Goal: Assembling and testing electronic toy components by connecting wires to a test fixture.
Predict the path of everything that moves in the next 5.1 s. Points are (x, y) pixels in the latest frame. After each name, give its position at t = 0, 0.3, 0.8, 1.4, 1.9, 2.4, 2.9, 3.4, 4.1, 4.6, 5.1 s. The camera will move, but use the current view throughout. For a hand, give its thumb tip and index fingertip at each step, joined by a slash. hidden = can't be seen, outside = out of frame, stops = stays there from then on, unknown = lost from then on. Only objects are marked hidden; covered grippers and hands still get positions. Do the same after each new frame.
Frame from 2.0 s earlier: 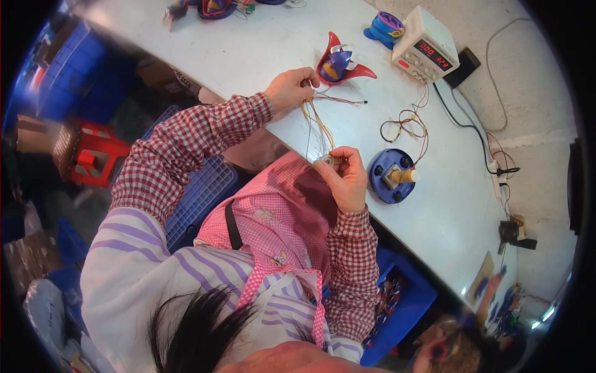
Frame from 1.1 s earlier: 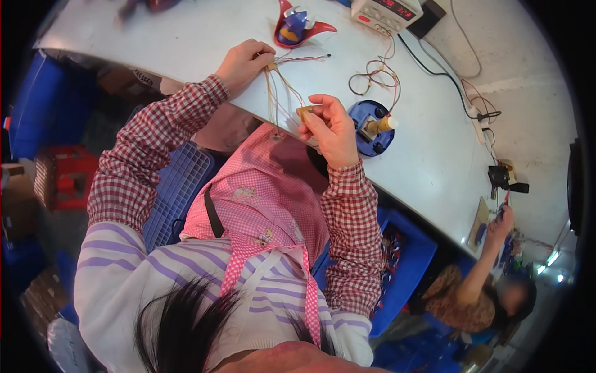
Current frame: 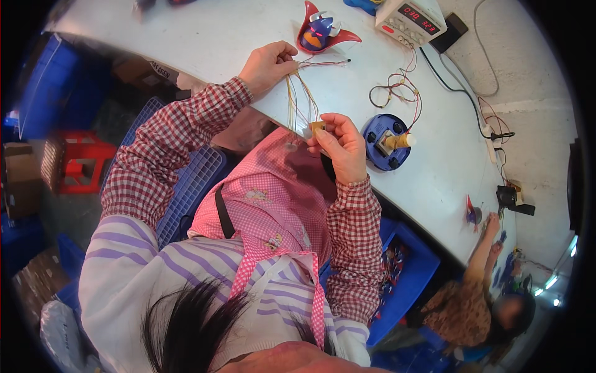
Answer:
small circuit boards with wires: (291, 71) (292, 71) (291, 71) (291, 68) (291, 70) (287, 70) (281, 65) (278, 72) (302, 69) stops
wired test fixture with yellow handle: (396, 142) (396, 142) (396, 142) (396, 142) (396, 142) (396, 142) (396, 142) (396, 142) (396, 142) (400, 148) (428, 145)
left hand: (297, 66)/(294, 56) (296, 65)/(294, 56) (281, 87)/(278, 79) (288, 154)/(292, 155) (291, 144)/(296, 147) (301, 121)/(306, 137) (310, 124)/(314, 133) (315, 122)/(313, 134) (288, 150)/(294, 108) (368, 171)/(397, 120) (345, 123)/(356, 81)
right hand: (322, 130)/(321, 117) (323, 127)/(320, 118) (323, 126)/(320, 118) (322, 126)/(319, 118) (324, 123)/(323, 117) (313, 129)/(319, 127) (322, 138)/(325, 135) (324, 132)/(326, 129) (384, 172)/(399, 165) (385, 141)/(394, 139) (431, 134)/(432, 139)

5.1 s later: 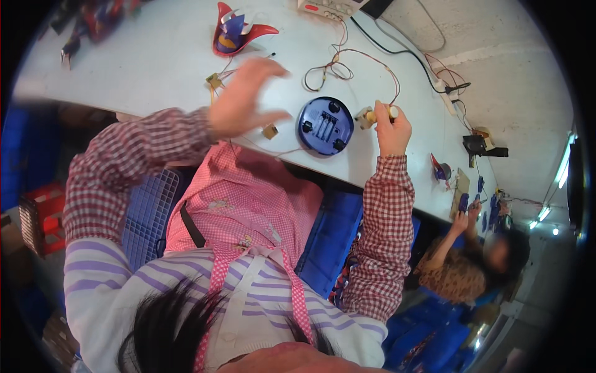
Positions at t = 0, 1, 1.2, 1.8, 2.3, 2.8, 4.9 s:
purple toy head with red collar: (234, 33) (242, 44) (233, 53) (240, 30) (255, 35) (327, 111) hidden
small circuit boards with wires: (214, 82) (223, 84) (221, 85) (217, 83) (262, 85) (301, 151) hidden
left hand: (282, 117)/(283, 73) (248, 44)/(240, 23) (247, 41)/(238, 23) (244, 43)/(238, 26) (261, 40)/(256, 31) (322, 129)/(326, 94) (100, 30)/(97, 18)
right hand: (377, 104)/(379, 108) (229, 86)/(220, 78) (251, 77)/(243, 68) (224, 80)/(217, 71) (264, 87)/(270, 76) (346, 120)/(358, 119) (234, 106)/(243, 101)

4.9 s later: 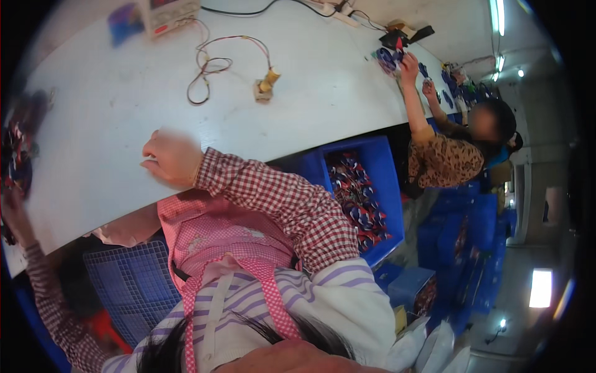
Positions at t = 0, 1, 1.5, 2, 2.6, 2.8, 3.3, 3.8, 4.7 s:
purple toy head with red collar: (389, 58) (389, 58) (332, 55) (370, 127) (182, 157) (117, 160) (78, 150) (99, 116) (83, 142)
round blue toy base: hidden (333, 57) (328, 64) (342, 122) (327, 145) (280, 145) (245, 141) (237, 133) (237, 133)
small circuit boards with wires: hidden (314, 67) (302, 70) (321, 92) (283, 162) (200, 172) (113, 166) (126, 170) (126, 170)
left hand: (20, 186)/(11, 180) (263, 147)/(266, 132) (319, 99)/(313, 73) (321, 128)/(316, 111) (131, 169)/(138, 168) (82, 158)/(88, 155) (73, 109)/(74, 120) (104, 75)/(101, 79) (115, 145)/(114, 140)
right hand: (147, 167)/(151, 157) (361, 74)/(362, 73) (334, 64)/(332, 65) (348, 126)/(344, 123) (349, 143)/(339, 137) (308, 137)/(300, 131) (277, 132)/(272, 129) (281, 116)/(284, 112) (261, 66)/(267, 70)

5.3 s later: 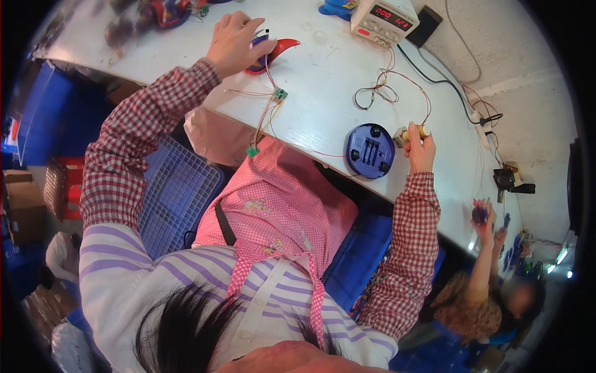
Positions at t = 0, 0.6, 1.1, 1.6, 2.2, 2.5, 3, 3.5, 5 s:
wired test fixture with yellow handle: (410, 135) (409, 135) (414, 134) (385, 148) (379, 141) (377, 138) (381, 150) stops
left hand: (269, 42)/(263, 23) (297, 42)/(296, 40) (329, 193)/(341, 182) (362, 175)/(376, 119) (353, 168)/(372, 120) (358, 163)/(379, 116) (287, 205)/(295, 185) (213, 133)/(210, 121) (234, 152)/(250, 152)
right hand: (411, 123)/(410, 127) (411, 122)/(409, 126) (410, 124)/(412, 127) (377, 149)/(388, 141) (358, 156)/(370, 149) (366, 142)/(375, 140) (374, 173)/(383, 163) (275, 89)/(284, 95) (256, 159)/(253, 159)

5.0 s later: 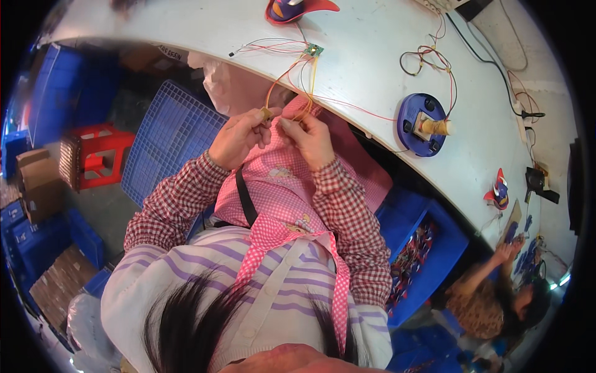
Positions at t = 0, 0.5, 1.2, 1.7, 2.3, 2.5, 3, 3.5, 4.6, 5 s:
wired test fixture with yellow handle: (433, 127) (433, 127) (433, 127) (433, 127) (433, 127) (433, 127) (433, 127) (433, 127) (460, 126) (465, 125)
left hand: (260, 113)/(279, 114) (273, 127)/(277, 111) (282, 132)/(288, 123) (286, 132)/(291, 130) (285, 126)/(285, 125) (272, 112)/(275, 112) (266, 114)/(269, 119) (264, 143)/(277, 121) (359, 106)/(360, 37) (298, 25)/outside
right hand: (285, 121)/(282, 121) (293, 134)/(289, 130) (298, 142)/(294, 138) (296, 144)/(303, 137) (293, 142)/(299, 133) (279, 139)/(287, 132) (277, 140)/(284, 127) (295, 156)/(322, 122) (468, 113)/(468, 117) (369, 102)/(376, 84)

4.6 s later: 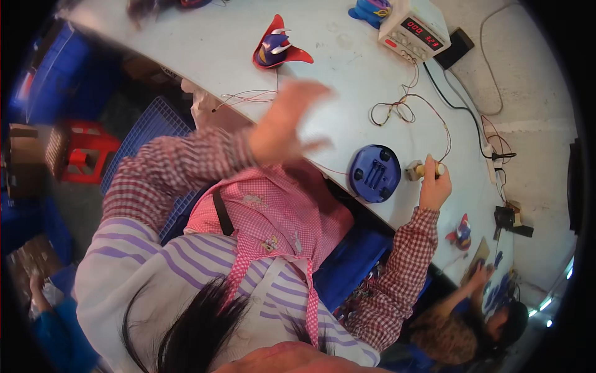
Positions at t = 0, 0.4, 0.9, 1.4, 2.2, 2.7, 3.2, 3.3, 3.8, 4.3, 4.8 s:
purple toy head with red collar: (275, 48) (280, 47) (293, 67) (384, 164) (234, 13) hidden hidden hidden hidden hidden hidden
round blue toy base: (374, 173) (374, 173) (374, 173) (382, 185) (232, 30) hidden hidden hidden hidden hidden hidden
small circuit boards with wires: (282, 97) (282, 97) (312, 110) (334, 186) (230, 55) hidden hidden hidden hidden hidden hidden
purple toy head with red collar: (462, 233) (462, 233) (462, 233) (462, 233) (462, 233) (462, 233) (462, 233) (462, 233) (451, 174) (426, 206) (333, 191)
round blue toy base: hidden hidden hidden hidden hidden hidden (479, 224) (479, 224) (451, 193) (432, 241) (398, 238)
small circuit boards with wires: hidden hidden hidden hidden hidden hidden (474, 244) (474, 244) (474, 244) (403, 243) (379, 212)
left hand: (322, 149)/(328, 88) (281, 70)/(274, 19) (287, 81)/(296, 58) (372, 184)/(388, 154) (241, 17)/(228, 8) outside (285, 138)/(302, 122) (302, 181)/(320, 176) (367, 242)/(378, 233) (427, 220)/(421, 179) (307, 213)/(333, 149)
right hand: (429, 158)/(431, 161) (331, 146)/(341, 130) (312, 114)/(316, 114) (393, 167)/(400, 165) (339, 121)/(350, 116) (333, 114)/(342, 112) (418, 221)/(426, 220) (430, 225)/(435, 224) (458, 186)/(462, 181) (419, 231)/(431, 229) (396, 232)/(399, 216)

